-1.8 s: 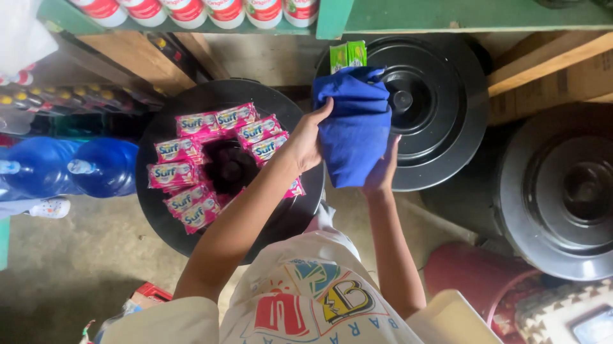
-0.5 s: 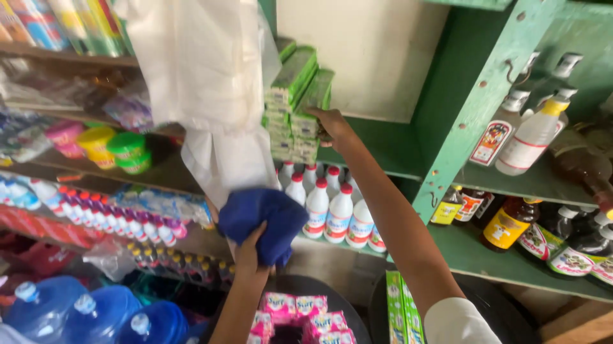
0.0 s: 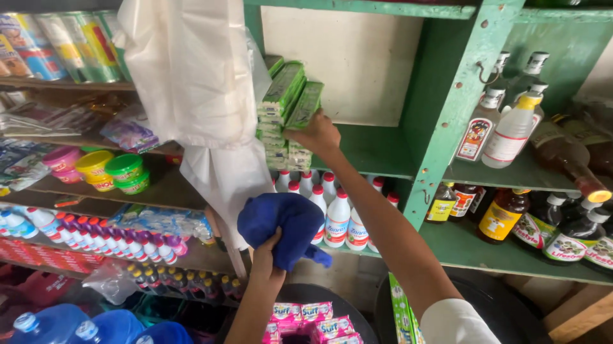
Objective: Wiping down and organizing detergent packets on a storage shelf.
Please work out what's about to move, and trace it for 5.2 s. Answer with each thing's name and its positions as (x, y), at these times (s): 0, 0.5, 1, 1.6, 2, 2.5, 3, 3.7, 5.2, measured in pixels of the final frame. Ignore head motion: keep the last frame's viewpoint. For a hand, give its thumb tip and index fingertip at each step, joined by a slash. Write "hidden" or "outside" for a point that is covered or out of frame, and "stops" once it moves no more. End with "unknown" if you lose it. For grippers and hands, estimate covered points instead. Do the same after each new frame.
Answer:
blue cloth: (283, 226) (280, 216) (286, 148) (331, 109) (333, 153) (318, 224) (334, 250) (439, 337) outside
long green Surf detergent bar: (305, 105) (317, 94) (335, 118) (356, 194) (369, 225) (352, 280) (356, 316) outside (419, 304)
left hand: (276, 230)/(281, 228) (278, 215)/(268, 215) (297, 162)/(285, 152) (340, 121)/(323, 99) (351, 169)/(322, 147) (326, 218)/(318, 222) (324, 226)/(341, 242) outside/(434, 340) outside
right hand: (285, 135)/(317, 122) (310, 114)/(332, 105) (365, 121)/(340, 134) (387, 218)/(363, 210) (402, 248)/(378, 244) (382, 310)/(379, 298) outside (458, 343)/outside (409, 300)/(421, 299)

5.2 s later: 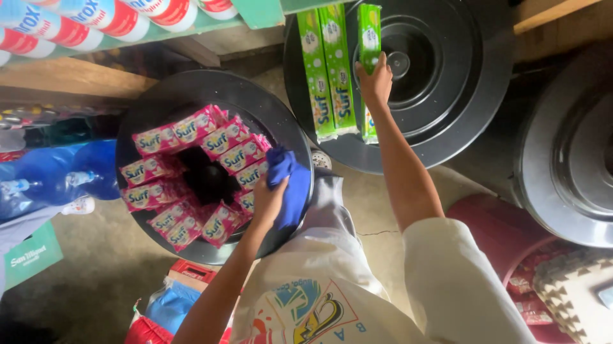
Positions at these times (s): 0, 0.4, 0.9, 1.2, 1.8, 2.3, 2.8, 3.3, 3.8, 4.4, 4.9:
blue cloth: (288, 184) (268, 195) (237, 164) (186, 157) (73, 187) (41, 156) (17, 262) (53, 208) (79, 171) outside outside
left hand: (287, 180)/(284, 179) (267, 188)/(261, 187) (236, 155)/(231, 149) (174, 150)/(172, 148) (33, 183)/(46, 171) outside (16, 168)/outside (25, 207)/(19, 180) (35, 167)/(34, 138) outside outside
right hand: (358, 67)/(375, 59) (358, 62)/(365, 52) (340, 86)/(339, 66) (210, 128)/(198, 117) outside outside outside unknown

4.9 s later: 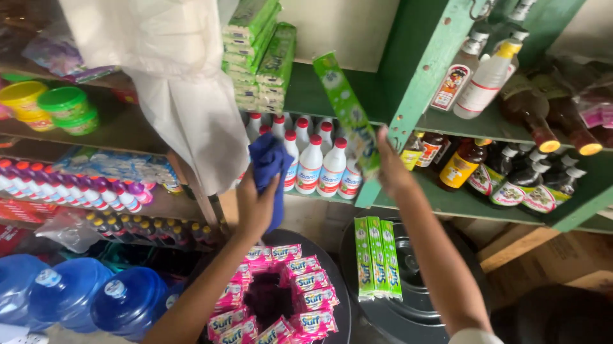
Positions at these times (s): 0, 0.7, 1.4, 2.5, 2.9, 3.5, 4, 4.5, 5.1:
blue cloth: (270, 172) (330, 237) (365, 261) (393, 277) (378, 270) (345, 268) (296, 244) (242, 272) (278, 184)
long green Surf detergent bar: (349, 113) (355, 294) (377, 273) (413, 257) (402, 254) (386, 228) (397, 237) stops
long green Surf detergent bar: (277, 53) (277, 53) (277, 53) (277, 53) (277, 53) (277, 53) (277, 53) (309, 48) (330, 51)
left hand: (284, 178)/(274, 164) (350, 241)/(341, 229) (381, 256)/(362, 259) (393, 287)/(392, 280) (378, 281)/(378, 271) (351, 263)/(339, 267) (288, 238)/(295, 237) (235, 270)/(248, 265) (281, 182)/(279, 179)
right hand: (380, 127)/(373, 127) (398, 316)/(366, 302) (385, 320)/(380, 308) (420, 258)/(406, 262) (404, 242)/(402, 253) (381, 235)/(389, 231) (333, 161)/(334, 155) (313, 79)/(327, 52) (349, 67)/(332, 70)

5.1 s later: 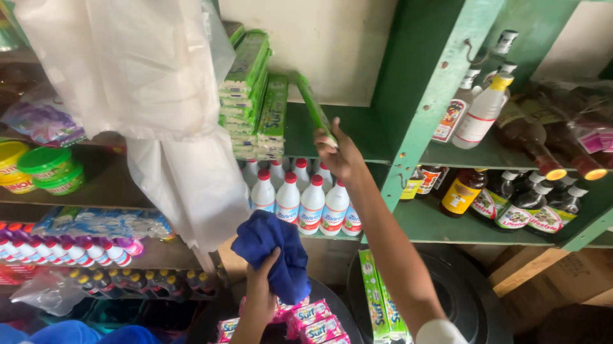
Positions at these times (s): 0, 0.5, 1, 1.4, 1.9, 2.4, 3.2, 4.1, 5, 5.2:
blue cloth: (274, 253) (281, 210) (353, 139) (391, 211) (346, 205) (380, 263) (395, 335) (374, 331) (274, 257) (260, 248)
long green Surf detergent bar: (315, 110) (350, 151) (363, 235) (369, 229) (388, 255) (405, 311) (434, 284) (414, 284) (428, 277) (428, 277)
left hand: (277, 253)/(275, 245) (315, 210)/(290, 208) (361, 165)/(353, 144) (396, 239)/(383, 210) (353, 210)/(360, 207) (395, 277)/(408, 283) (405, 342)/outside (374, 326)/(374, 332) (264, 260)/(268, 255) (247, 253)/(255, 242)
right hand: (338, 119)/(320, 122) (359, 192)/(346, 186) (404, 258)/(365, 270) (438, 276)/(384, 274) (407, 303)/(392, 316) outside (433, 313)/(432, 329) (423, 304)/(431, 313) (304, 155)/(311, 144) (293, 139)/(305, 120)

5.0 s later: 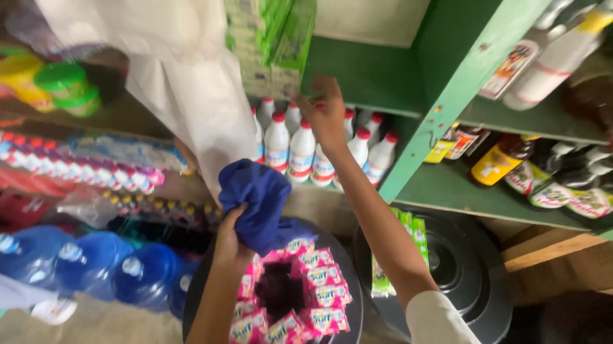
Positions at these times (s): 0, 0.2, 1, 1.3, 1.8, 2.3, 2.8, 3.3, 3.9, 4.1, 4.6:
blue cloth: (257, 203) (240, 192) (251, 157) (359, 175) (366, 123) (355, 107) (412, 247) (400, 301) (333, 262) (313, 259) (318, 257)
long green Surf detergent bar: (295, 33) (295, 33) (325, 61) (351, 70) (379, 157) (380, 209) (444, 218) (464, 277) (411, 250) (406, 247) (412, 244)
left hand: (245, 205)/(251, 200) (225, 196)/(235, 186) (251, 177)/(239, 146) (392, 214)/(393, 175) (382, 144)/(375, 115) (368, 107)/(352, 106) (434, 268)/(424, 252) (408, 301)/(403, 301) (340, 255)/(342, 267) (319, 250)/(325, 262) (312, 238)/(323, 246)
right hand: (296, 97)/(308, 85) (289, 77)/(306, 55) (380, 74)/(338, 78) (391, 143)/(364, 133) (407, 202)/(376, 192) (398, 257)/(386, 233) (419, 278)/(407, 275) (439, 295)/(426, 297) (415, 269)/(415, 280) (410, 267)/(412, 274) (392, 250)/(397, 239)

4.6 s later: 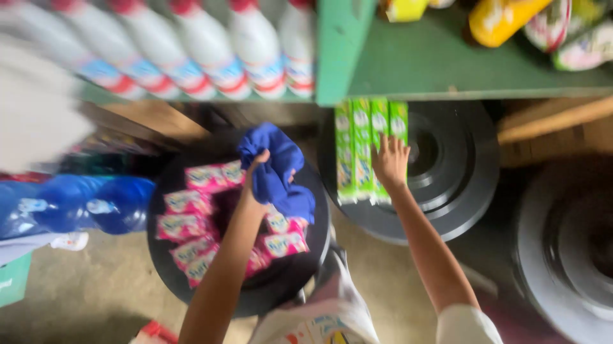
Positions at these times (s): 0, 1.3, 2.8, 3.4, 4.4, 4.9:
blue cloth: (278, 172) (16, 52) (174, 43) (395, 244) (339, 213) (334, 206)
long green Surf detergent bar: hidden outside (269, 148) (469, 197) (417, 139) (409, 136)
left hand: (267, 151)/(283, 157) (14, 48)/(21, 27) (176, 15)/outside (385, 252)/(394, 235) (339, 187)/(345, 203) (330, 186)/(341, 199)
right hand: (371, 149)/(378, 136) outside (325, 215)/(313, 205) (439, 210)/(419, 205) (424, 135)/(419, 147) (415, 134)/(418, 140)

